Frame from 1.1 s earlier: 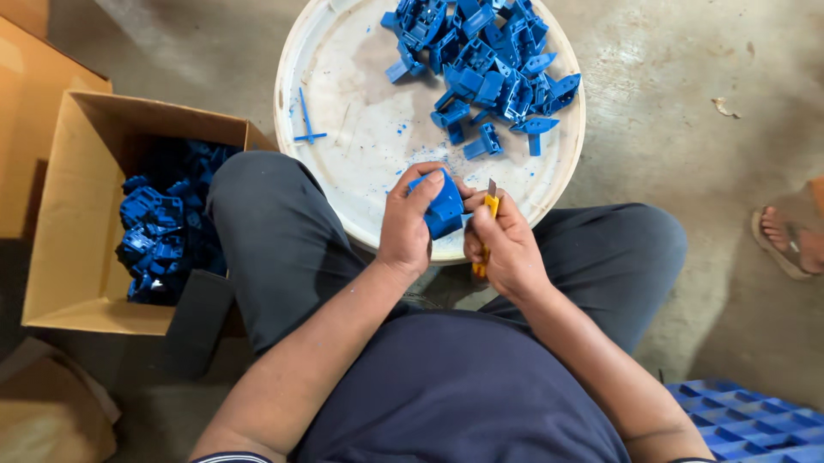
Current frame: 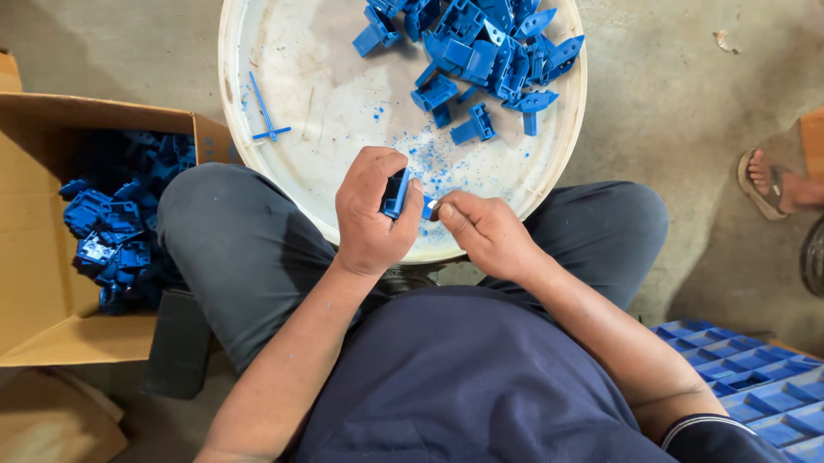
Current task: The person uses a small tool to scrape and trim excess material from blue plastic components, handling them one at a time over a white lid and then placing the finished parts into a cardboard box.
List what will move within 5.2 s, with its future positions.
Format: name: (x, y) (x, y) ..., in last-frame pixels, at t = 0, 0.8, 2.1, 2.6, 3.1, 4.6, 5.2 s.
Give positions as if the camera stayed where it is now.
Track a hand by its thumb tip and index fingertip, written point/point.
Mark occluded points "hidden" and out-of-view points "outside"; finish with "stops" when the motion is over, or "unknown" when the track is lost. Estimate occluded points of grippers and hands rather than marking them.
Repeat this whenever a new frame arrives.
yellow utility knife: (440, 208) (465, 200) (471, 204) (459, 215) (467, 211) hidden (455, 239)
blue plastic component: (404, 195) (401, 201) (411, 207) (414, 217) (282, 216) hidden hidden
blue plastic component: (474, 125) (474, 125) (474, 125) (474, 125) (474, 125) (416, 233) (416, 274)
left hand: (417, 182)/(406, 162) (382, 167)/(391, 166) (393, 171)/(407, 179) (401, 178)/(420, 182) (251, 210)/(259, 196) (418, 200)/(420, 199) (433, 209)/(432, 220)
right hand: (440, 211)/(434, 219) (430, 218)/(447, 191) (431, 220)/(448, 198) (425, 228)/(460, 219) (441, 221)/(454, 212) (459, 221)/(451, 210) (419, 293)/(448, 238)

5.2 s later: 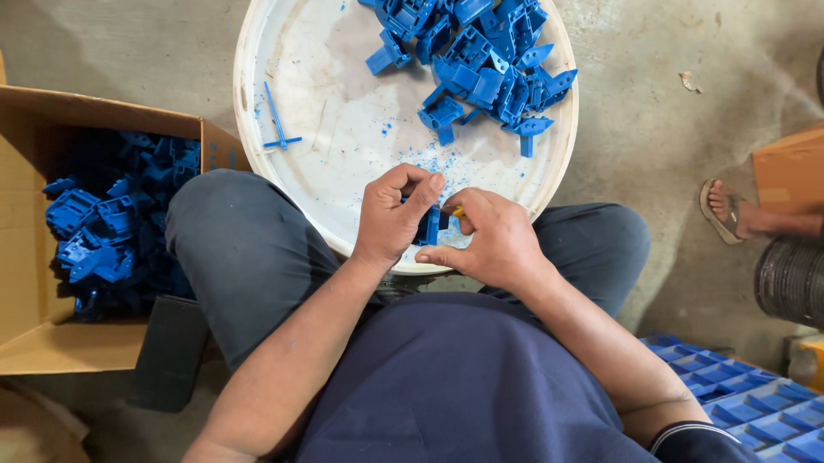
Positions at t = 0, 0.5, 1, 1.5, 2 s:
yellow utility knife: (457, 212) (456, 218) (456, 215) (453, 217) (443, 222)

